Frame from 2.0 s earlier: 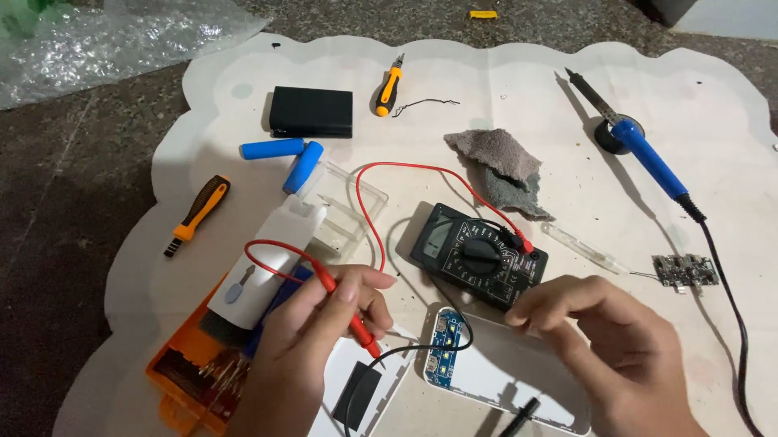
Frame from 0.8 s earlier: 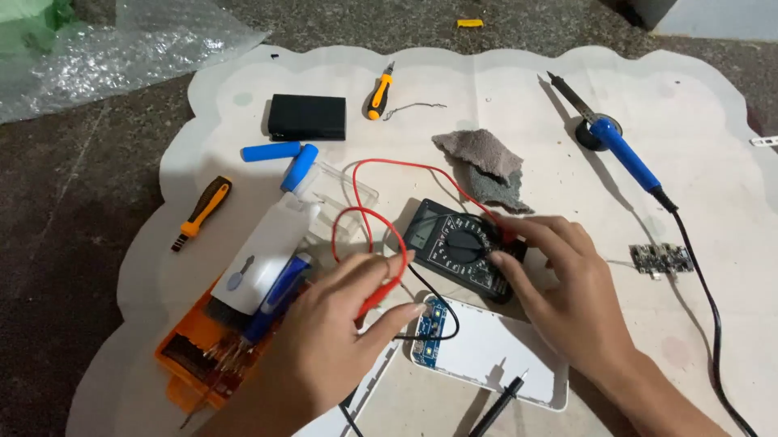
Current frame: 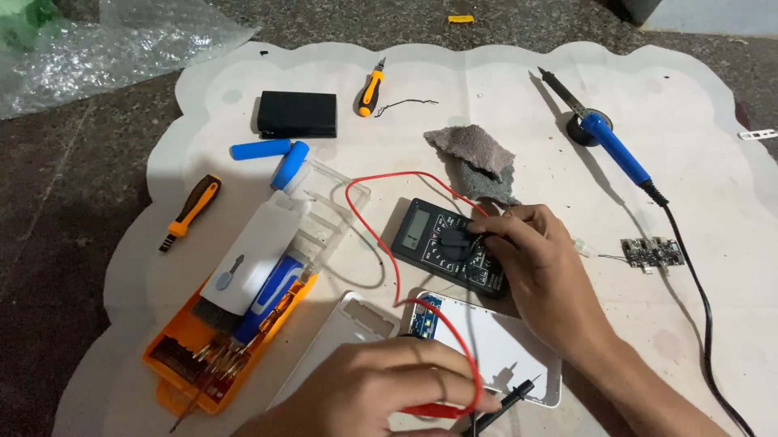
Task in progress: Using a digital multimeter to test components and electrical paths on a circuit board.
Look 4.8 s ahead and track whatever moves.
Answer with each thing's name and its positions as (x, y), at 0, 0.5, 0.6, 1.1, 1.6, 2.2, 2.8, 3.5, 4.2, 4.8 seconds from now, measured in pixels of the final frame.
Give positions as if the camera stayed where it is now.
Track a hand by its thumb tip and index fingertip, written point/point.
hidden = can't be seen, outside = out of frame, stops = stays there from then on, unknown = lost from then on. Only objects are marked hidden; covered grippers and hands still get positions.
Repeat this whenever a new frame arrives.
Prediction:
red multimeter probe: (428, 412) (372, 333) (382, 341) (383, 343) (396, 362) (323, 301) (320, 305) (336, 275) (342, 282) (343, 284)
black multimeter probe: (498, 409) (509, 412) (502, 413) (648, 254) (685, 249) (512, 314) (515, 317) (526, 292) (525, 290) (513, 299)
white power bank shell with blue circuit board: (486, 348) (472, 348) (476, 359) (485, 371) (489, 372) (466, 345) stops
left hand: outside/(494, 403) (408, 344)/(387, 347) (412, 368)/(396, 349) (405, 345)/(407, 336) (419, 394)/(433, 338) (356, 288)/(396, 321) (366, 291)/(370, 296) (353, 275)/(373, 274) (358, 278)/(374, 284) (357, 285)/(369, 281)
right hand: (495, 242)/(474, 228) outside/(491, 415) (484, 423)/(487, 427) (660, 282)/(667, 290) (682, 231)/(700, 251) (469, 310)/(448, 298) (475, 318)/(472, 315) (488, 296)/(483, 294) (488, 293)/(482, 288) (482, 304)/(475, 301)

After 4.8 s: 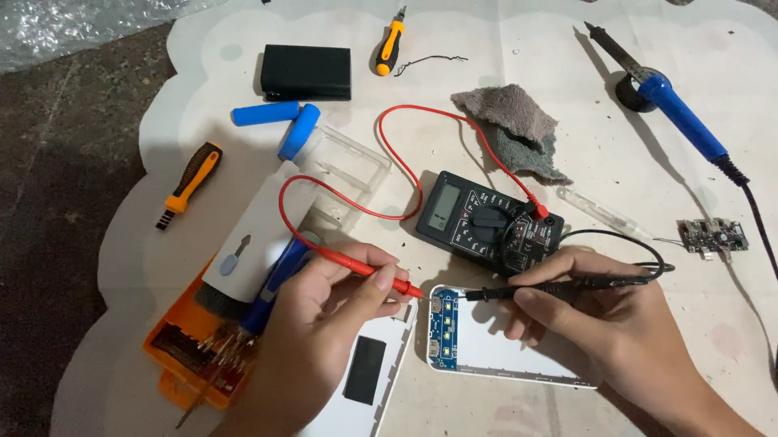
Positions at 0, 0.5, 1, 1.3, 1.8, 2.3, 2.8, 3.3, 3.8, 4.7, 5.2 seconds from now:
red multimeter probe: (370, 272) (376, 277) (375, 286) (376, 286) (378, 287) stops
black multimeter probe: (554, 288) (549, 297) (551, 295) (546, 293) (542, 295) (544, 295) (542, 295) (542, 297) (548, 300) (552, 304) (547, 309)
left hand: (386, 274)/(397, 268) (393, 276)/(406, 276) (393, 286)/(404, 285) (394, 286)/(408, 285) (397, 288)/(409, 290) (397, 289)/(410, 287) (403, 296)/(407, 292) (404, 298)/(406, 292) (402, 296)/(402, 295) (398, 295)/(400, 290) (403, 297)/(407, 293)
right hand: (524, 295)/(515, 291) (512, 306)/(504, 303) (516, 304)/(513, 305) (515, 301)/(507, 296) (509, 305)/(498, 296) (510, 302)/(499, 298) (510, 305)/(499, 299) (509, 308)/(502, 303) (511, 309)/(506, 311) (509, 314)/(509, 319) (508, 318)/(507, 324)

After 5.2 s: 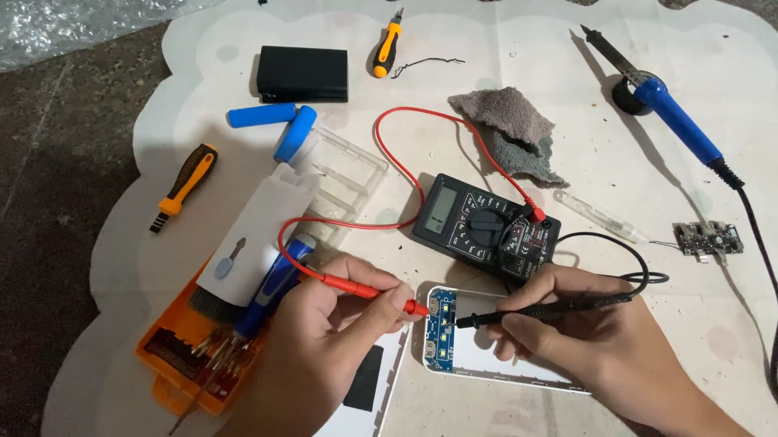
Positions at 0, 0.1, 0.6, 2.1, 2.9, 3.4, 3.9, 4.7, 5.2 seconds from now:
red multimeter probe: (373, 294) (375, 294) (356, 299) (345, 293) (400, 335) (390, 325) stops
black multimeter probe: (543, 310) (543, 309) (568, 287) (559, 304) (559, 315) (556, 314) (554, 307) stops
white power bank shell with blue circuit board: (506, 345) (506, 345) (506, 345) (506, 345) (441, 384) stops
left hand: (400, 298)/(404, 294) (403, 296)/(407, 293) (380, 295)/(411, 304) (359, 262)/(408, 278) (421, 342)/(426, 306) (414, 329)/(420, 305) stops
right hand: (504, 319)/(504, 325) (505, 319)/(507, 326) (529, 290)/(518, 282) (522, 302)/(495, 285) (518, 304)/(486, 285) (503, 313)/(496, 315) (506, 308)/(491, 309) stops

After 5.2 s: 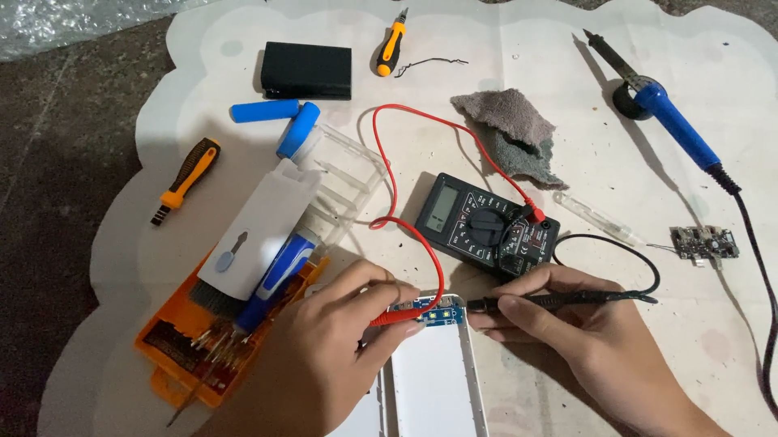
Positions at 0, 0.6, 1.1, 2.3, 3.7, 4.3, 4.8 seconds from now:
red multimeter probe: (394, 317) (386, 300) (364, 289) (431, 341) (406, 325) (453, 373) (410, 321)
black multimeter probe: (553, 300) (554, 299) (555, 298) (554, 303) (559, 318) (574, 289) (586, 285)
white power bank shell with blue circuit board: (435, 376) (435, 376) (435, 376) (435, 376) (423, 385) (457, 398) (410, 337)
left hand: (416, 327)/(417, 301) (408, 303)/(417, 291) (394, 280)/(419, 287) (437, 340)/(409, 392) (430, 337)/(444, 302) outside/(495, 335) (428, 405)/(452, 280)
right hand: (508, 303)/(492, 307) (507, 299)/(493, 305) (505, 299)/(495, 309) (504, 302)/(496, 308) (481, 321)/(466, 305) (581, 253)/(486, 261) (565, 246)/(494, 261)

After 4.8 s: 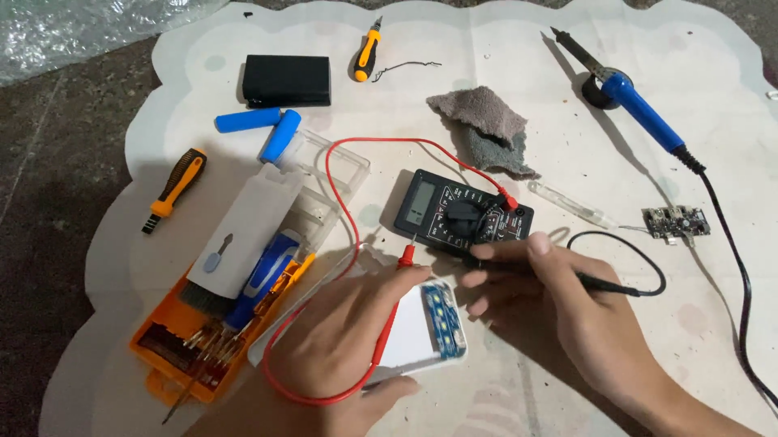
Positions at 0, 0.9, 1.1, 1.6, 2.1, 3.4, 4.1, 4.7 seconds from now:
red multimeter probe: (390, 316) (418, 354) (432, 349) (424, 333) (405, 331) (362, 300) (377, 314) (380, 295)
black multimeter probe: (557, 272) (551, 280) (557, 271) (587, 286) (579, 288) (571, 335) (525, 328) (511, 319)
white power bank shell with blue circuit board: (391, 331) (422, 372) (441, 369) (460, 353) (449, 356) (433, 381) (426, 372) (422, 363)
white cover with black foam pad: (304, 313) (304, 313) (304, 313) (304, 313) (304, 313) (381, 310) (386, 292) (393, 279)
left hand: (412, 396)/(427, 274) (434, 426)/(460, 308) (448, 428)/(469, 304) (471, 406)/(455, 287) (453, 407)/(433, 288) (387, 331)/(383, 253) (358, 320)/(406, 274) (404, 329)/(402, 255)
right hand: (534, 235)/(472, 255) (498, 269)/(470, 270) (497, 273)/(483, 262) (536, 279)/(514, 274) (529, 281)/(507, 279) (496, 384)/(473, 317) (471, 428)/(470, 283) (457, 425)/(458, 286)

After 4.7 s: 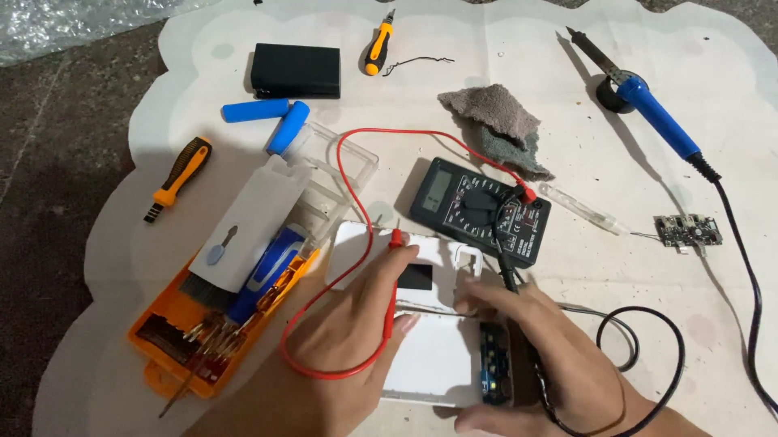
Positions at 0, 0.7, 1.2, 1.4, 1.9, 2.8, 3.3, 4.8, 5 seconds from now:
red multimeter probe: (391, 289) (384, 295) (389, 284) (373, 266) (366, 263) (369, 269) (372, 329) (407, 351) (407, 351)
black multimeter probe: (523, 318) (608, 267) (616, 239) (600, 253) (574, 260) (595, 307) (581, 332) (572, 336) (572, 334)
black digital multimeter: (479, 210) (478, 208) (502, 199) (481, 230) (461, 259) (466, 250) stops
white power bank shell with blue circuit board: (432, 359) (429, 355) (429, 355) (429, 355) (429, 355) (429, 355) (421, 354) (416, 337) (416, 337)
white cover with black foam pad: (407, 272) (381, 248) stops
left hand: (414, 324)/(415, 249) (408, 413)/(413, 255) (443, 387)/(414, 236) (453, 362)/(390, 220) (422, 339)/(380, 211) (412, 368)/(394, 222) (419, 317)/(448, 296) (459, 369)/(442, 371) (456, 365)/(440, 373)
right hand: (464, 423)/(469, 282) (527, 284)/(556, 210) (535, 253)/(570, 198) (517, 288)/(549, 213) (505, 309)/(513, 240) (684, 262)/(529, 290) (530, 303)/(507, 322) (511, 336)/(519, 344) (511, 334)/(521, 345)

